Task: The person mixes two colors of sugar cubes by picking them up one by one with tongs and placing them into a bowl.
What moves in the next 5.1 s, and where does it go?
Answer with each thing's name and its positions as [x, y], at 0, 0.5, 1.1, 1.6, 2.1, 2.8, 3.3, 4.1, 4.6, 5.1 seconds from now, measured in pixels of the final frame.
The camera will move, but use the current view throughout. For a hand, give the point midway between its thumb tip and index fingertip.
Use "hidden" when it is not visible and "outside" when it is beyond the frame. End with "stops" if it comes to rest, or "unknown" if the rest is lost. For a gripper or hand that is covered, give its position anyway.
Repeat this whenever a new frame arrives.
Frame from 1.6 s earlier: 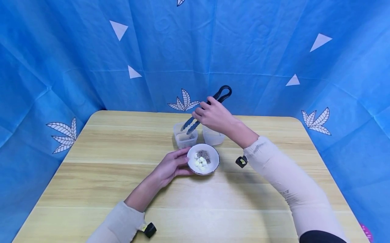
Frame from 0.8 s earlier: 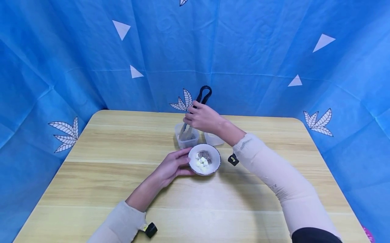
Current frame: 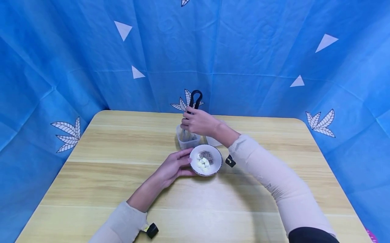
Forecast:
metal tongs with black handle: [191, 115] [192, 116] [203, 116] [215, 116] [228, 122] [239, 136] [242, 139] [232, 128] [219, 115] [208, 115]
brown sugar cube: hidden hidden [187, 140] [189, 136] [194, 138] [204, 150] [197, 159] stops
right hand: [182, 124] [184, 126] [194, 120] [204, 117] [217, 122] [227, 134] [229, 137] [220, 125] [205, 116] [197, 118]

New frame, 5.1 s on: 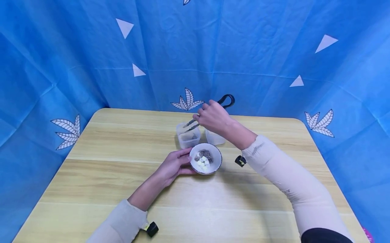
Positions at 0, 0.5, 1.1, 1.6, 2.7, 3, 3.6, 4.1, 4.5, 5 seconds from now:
metal tongs with black handle: [208, 114] [205, 118] [202, 120] [204, 120] [199, 119] [200, 118] [220, 115] [234, 127] [241, 137] [241, 123]
brown sugar cube: [195, 136] hidden hidden hidden [193, 136] [192, 134] [195, 128] [203, 137] [207, 146] [207, 150]
right hand: [198, 116] [199, 124] [197, 126] [198, 125] [195, 125] [195, 123] [211, 118] [219, 132] [225, 143] [223, 127]

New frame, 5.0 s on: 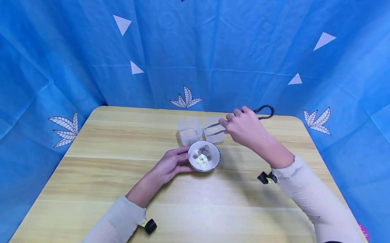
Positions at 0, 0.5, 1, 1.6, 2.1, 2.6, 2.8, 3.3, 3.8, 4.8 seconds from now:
metal tongs with black handle: [239, 122] [213, 104] [203, 105] [193, 110] [191, 112] [191, 113] [195, 111] [212, 108] [229, 117] [238, 135]
brown sugar cube: hidden hidden hidden hidden hidden hidden [186, 136] [190, 129] [198, 132] [202, 147]
right hand: [222, 125] [199, 105] [193, 110] [186, 120] [185, 122] [184, 124] [186, 121] [199, 113] [215, 118] [226, 134]

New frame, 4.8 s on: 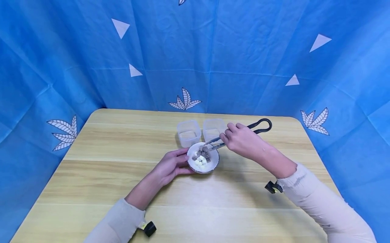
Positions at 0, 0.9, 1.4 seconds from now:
metal tongs with black handle: [236, 136] [220, 105] [200, 105]
right hand: [225, 135] [207, 108] [190, 111]

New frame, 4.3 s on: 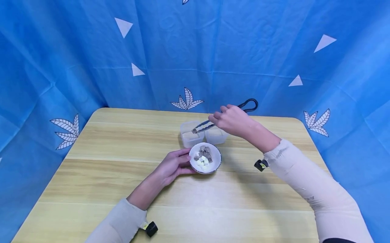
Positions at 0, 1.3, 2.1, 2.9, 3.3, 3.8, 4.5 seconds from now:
metal tongs with black handle: [225, 117] [243, 140] [250, 139] [266, 146] [269, 148] stops
brown sugar cube: [194, 131] [207, 151] stops
right hand: [213, 117] [228, 145] [238, 137] [259, 141] [260, 143] [261, 147] [261, 148]

